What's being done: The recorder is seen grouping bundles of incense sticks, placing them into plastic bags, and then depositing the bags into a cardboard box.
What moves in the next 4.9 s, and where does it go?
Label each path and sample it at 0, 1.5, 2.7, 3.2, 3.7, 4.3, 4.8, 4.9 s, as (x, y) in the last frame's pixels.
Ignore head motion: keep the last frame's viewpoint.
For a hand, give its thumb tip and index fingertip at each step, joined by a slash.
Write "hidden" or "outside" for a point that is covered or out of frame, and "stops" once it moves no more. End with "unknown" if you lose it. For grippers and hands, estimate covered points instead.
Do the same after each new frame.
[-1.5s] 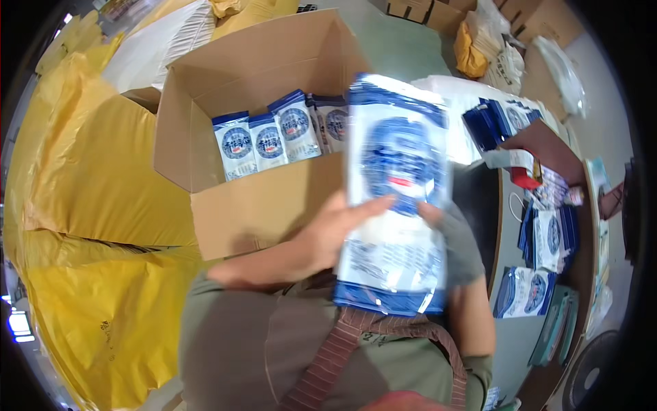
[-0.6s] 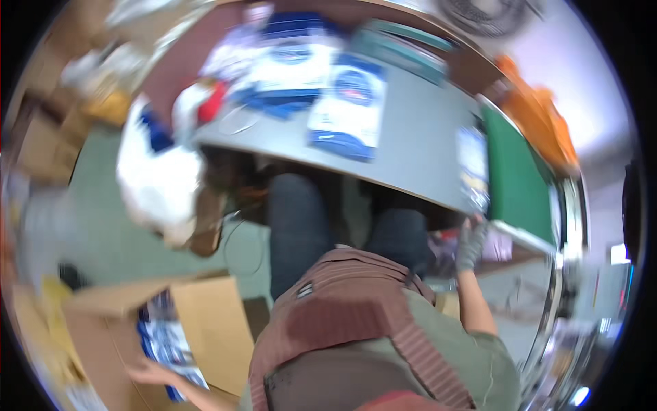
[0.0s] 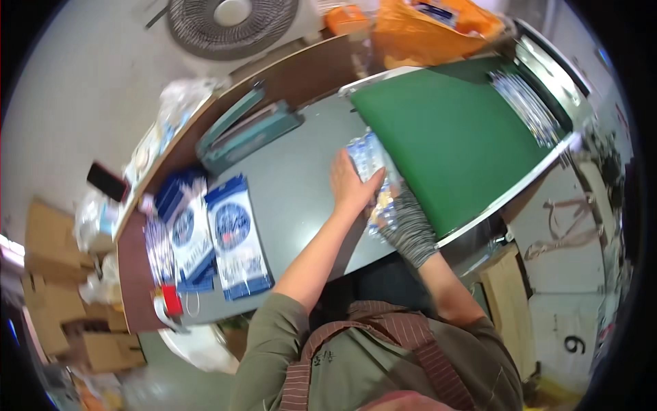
bundle of wrapped sticks: (374, 180) (306, 266) (329, 291) (334, 293) (328, 305) (306, 256) (326, 315) (330, 319)
blue-and-white plastic bag: (189, 228) (189, 228) (261, 222) (275, 230) (278, 212) (236, 199) (316, 243) (331, 243)
left hand: (377, 176)/(343, 152) (332, 281)/(337, 256) (308, 243)/(305, 238) (319, 258)/(323, 250) (311, 289)/(309, 276) (267, 246)/(264, 243) (316, 303)/(302, 295) (323, 316)/(303, 301)
right hand: (376, 218)/(392, 185) (273, 231)/(280, 174) (320, 250)/(322, 252) (321, 247)/(317, 253) (323, 282)/(318, 272) (292, 227)/(310, 209) (338, 288)/(340, 279) (347, 309)/(352, 302)

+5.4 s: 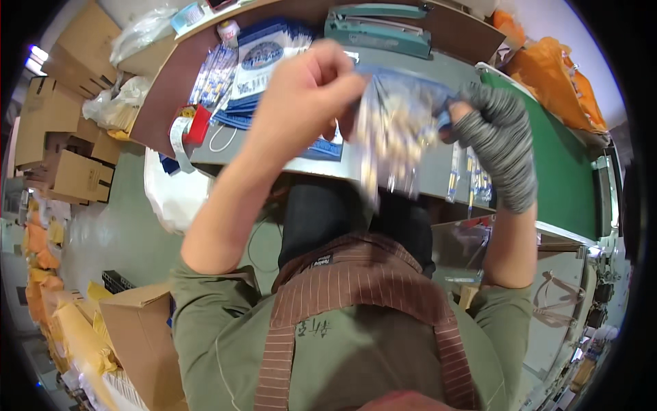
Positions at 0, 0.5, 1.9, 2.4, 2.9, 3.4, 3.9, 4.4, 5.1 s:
blue-and-white plastic bag: (398, 128) (374, 14) (323, 79) stops
bundle of wrapped sticks: (472, 177) (472, 177) (472, 177) (473, 148) (438, 132) (454, 102) (385, 178) (380, 180) (409, 194)
blue-and-white plastic bag: (263, 62) (263, 62) (263, 62) (263, 62) (263, 62) (263, 62) (263, 62) (258, 58) (325, 110)
left hand: (361, 80)/(353, 88) outside (292, 118)/(313, 107) (423, 141)/(413, 119) (460, 103)/(439, 101) (442, 144)/(431, 84) (368, 177)/(365, 174) (259, 95)/(258, 91) (367, 135)/(380, 126)
right hand: (446, 108)/(446, 110) outside (351, 123)/(357, 117) (464, 147)/(493, 148) (445, 120)/(449, 122) (438, 109)/(463, 67) (388, 147)/(382, 148) (385, 143)/(381, 145) (423, 159)/(414, 159)

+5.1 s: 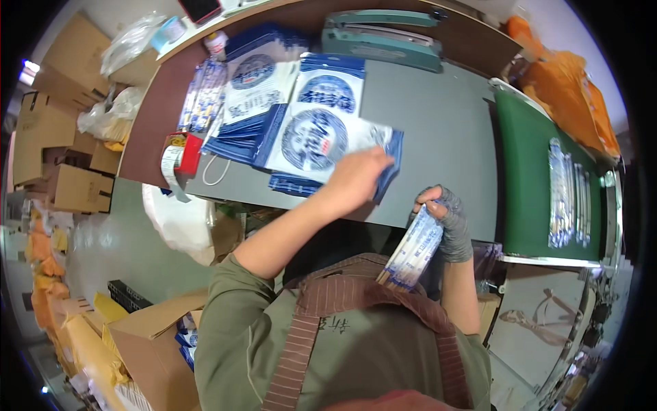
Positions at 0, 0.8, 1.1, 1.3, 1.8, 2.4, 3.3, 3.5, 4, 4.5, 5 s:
bundle of wrapped sticks: (415, 245) (425, 255) (424, 255) (432, 261) (448, 270) (399, 253) (402, 250) (420, 289) hidden hidden hidden
blue-and-white plastic bag: (326, 144) (337, 200) (336, 195) (373, 162) (387, 138) (367, 133) (406, 201) (416, 216) (459, 99) (370, 25) (336, 109)
left hand: (372, 170)/(387, 160) (384, 211)/(380, 185) (384, 202)/(387, 183) (414, 202)/(428, 189) (394, 204)/(405, 182) (385, 197)/(388, 188) (366, 250)/(374, 240) (375, 233)/(394, 219) (424, 28)/(438, 17) (330, 33)/(320, 17) (298, 161)/(303, 147)
right hand: (432, 205)/(422, 201) (413, 197)/(404, 198) (426, 194)/(416, 195) (446, 202)/(436, 202) (422, 213)/(420, 205) (378, 203)/(388, 190) (414, 261)/(424, 241) (453, 258)/(455, 233) (541, 96)/(528, 52) outside (370, 176)/(369, 152)

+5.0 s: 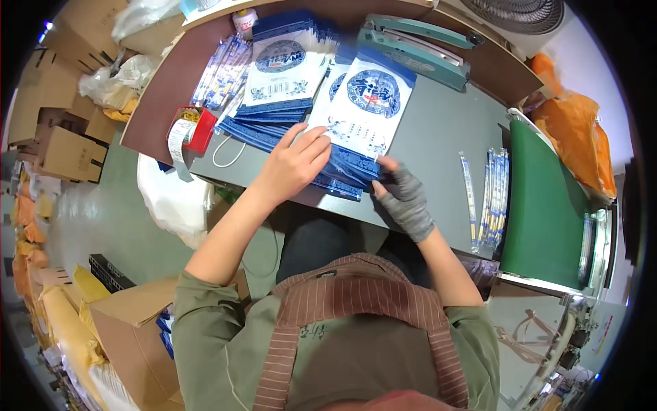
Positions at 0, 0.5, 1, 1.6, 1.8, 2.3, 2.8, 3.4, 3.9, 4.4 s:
blue-and-white plastic bag: (368, 111) (373, 186) (193, 371) (194, 317) (201, 297) hidden hidden hidden hidden hidden
stack of filled blue-and-white bags: (344, 139) (375, 200) (198, 369) (202, 318) (206, 299) hidden hidden hidden hidden hidden
bundle of wrapped sticks: (491, 198) (491, 198) hidden hidden hidden (495, 197) (467, 185) (505, 152) (429, 219) (398, 230)
left hand: (319, 157)/(328, 143) (379, 328)/(364, 304) (186, 379)/(177, 368) (190, 308)/(178, 321) (171, 305)/(168, 315) (366, 264)/(362, 218) (472, 172)/(464, 134) (488, 193)/(469, 121) (437, 245)/(442, 231) (266, 119)/(268, 111)
right hand: (386, 182)/(388, 158) (407, 183)/(381, 185) (197, 363)/(173, 332) (440, 149)/(446, 131) (482, 229)/(488, 217) (477, 230)/(505, 224) (466, 210)/(480, 196) (470, 157)/(484, 133) (444, 177)/(474, 126) (406, 186)/(399, 184)

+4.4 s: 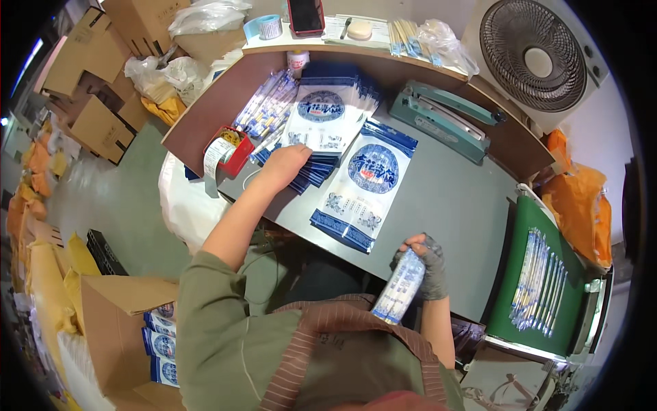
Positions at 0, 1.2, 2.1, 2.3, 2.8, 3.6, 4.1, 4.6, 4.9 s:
bundle of wrapped sticks: (401, 285) (432, 311) (386, 323) (395, 295) hidden hidden hidden hidden hidden
blue-and-white plastic bag: (318, 115) (378, 220) (404, 253) (408, 230) (472, 289) (362, 177) (379, 240) (221, 335) (163, 380)
stack of filled blue-and-white bags: (365, 185) (365, 185) (365, 185) (365, 185) (365, 185) (365, 185) (379, 250) (218, 349) (172, 376)
left hand: (302, 158)/(306, 151) (400, 270)/(404, 266) (370, 320)/(391, 313) (364, 278)/(387, 264) (431, 267)/(467, 252) (328, 230)/(347, 214) (365, 283)/(367, 265) (204, 368)/(201, 338) (165, 385)/(167, 377)
right hand: (416, 246)/(409, 243) (458, 281)/(451, 274) (380, 339)/(387, 326) (402, 293)/(417, 277) (503, 334)/(515, 289) (369, 244)/(369, 225) (422, 219)/(376, 222) (220, 348)/(212, 321) (201, 347)/(177, 311)

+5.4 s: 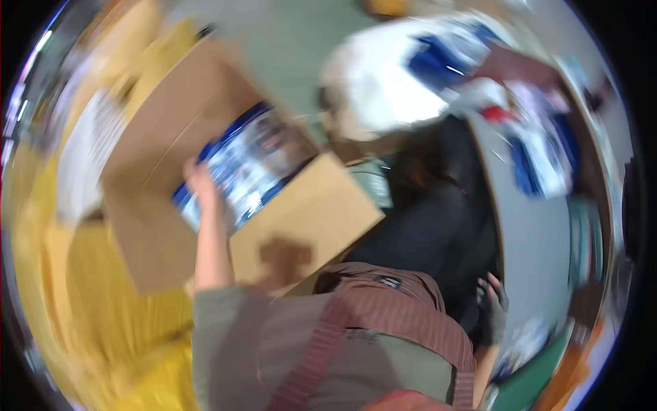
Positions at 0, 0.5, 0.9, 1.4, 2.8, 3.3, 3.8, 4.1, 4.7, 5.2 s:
bundle of wrapped sticks: (521, 347) (521, 347) (533, 329) (531, 276) (521, 302) (526, 304) (527, 316) (526, 327) (520, 308) (500, 304)
blue-and-white plastic bag: (542, 144) (542, 144) (542, 144) (542, 144) (542, 144) (521, 166) (514, 179) (518, 224) (534, 241) (535, 239)
left hand: (204, 164)/(193, 163) (499, 313)/(520, 291) (520, 324)/(541, 307) (543, 268)/(531, 239) (515, 197)/(520, 190) (477, 197)/(496, 184) (508, 214)/(506, 209) (504, 268)/(507, 269) (499, 258)/(505, 255) (513, 265)/(517, 262)
right hand: (490, 288)/(490, 274) (477, 364)/(482, 375) (502, 324)/(521, 328) (533, 278)/(535, 282) (526, 282)/(521, 275) (531, 288)/(525, 282) (532, 299)/(527, 292) (529, 308)/(525, 298) (521, 274)/(514, 267) (506, 270)/(505, 266)

